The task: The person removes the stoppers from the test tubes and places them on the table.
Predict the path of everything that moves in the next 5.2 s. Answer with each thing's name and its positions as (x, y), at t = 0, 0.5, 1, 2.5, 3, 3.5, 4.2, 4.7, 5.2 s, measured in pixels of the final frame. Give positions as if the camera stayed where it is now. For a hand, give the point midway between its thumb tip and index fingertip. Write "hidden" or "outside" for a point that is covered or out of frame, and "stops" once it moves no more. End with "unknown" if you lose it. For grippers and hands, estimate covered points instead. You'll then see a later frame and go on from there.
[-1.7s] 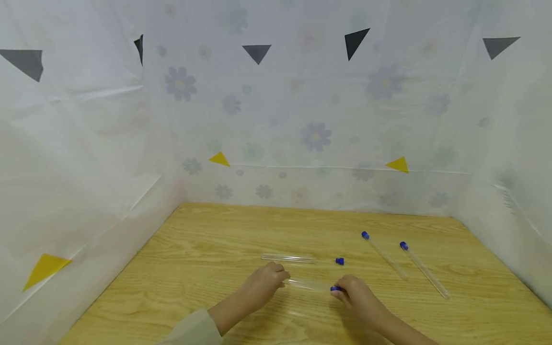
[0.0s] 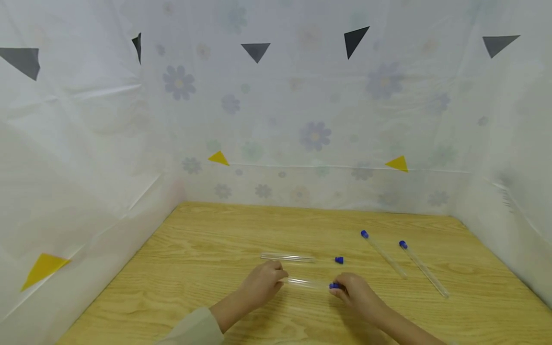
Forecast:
left hand: (287, 282) (284, 280) (283, 278) (277, 276) (277, 277) stops
right hand: (334, 294) (331, 291) (331, 288) (342, 287) stops

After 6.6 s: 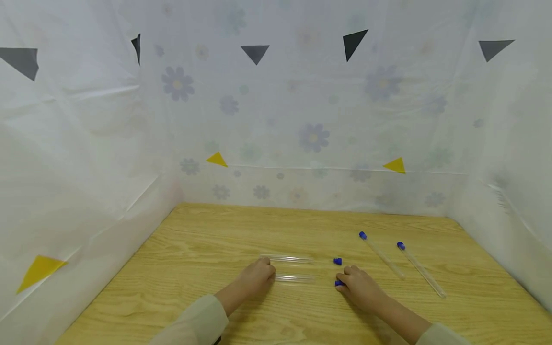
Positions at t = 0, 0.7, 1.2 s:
left hand: (274, 281) (275, 280) (284, 272)
right hand: (340, 286) (339, 286) (353, 274)

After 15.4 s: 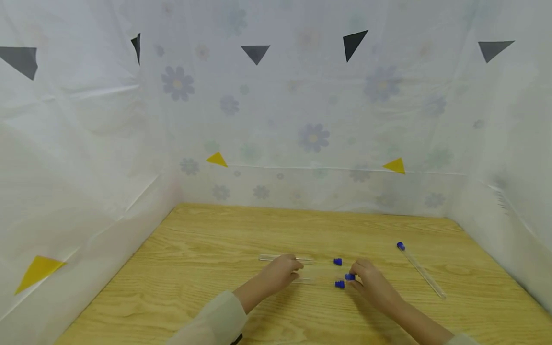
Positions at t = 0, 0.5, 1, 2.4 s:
clear glass test tube: (304, 272) (301, 276) (297, 280) (291, 286)
blue stopper: (350, 277) (348, 281) (345, 284) (336, 290)
left hand: (303, 274) (299, 276) (296, 283) (286, 290)
right hand: (351, 282) (348, 286) (347, 290) (337, 295)

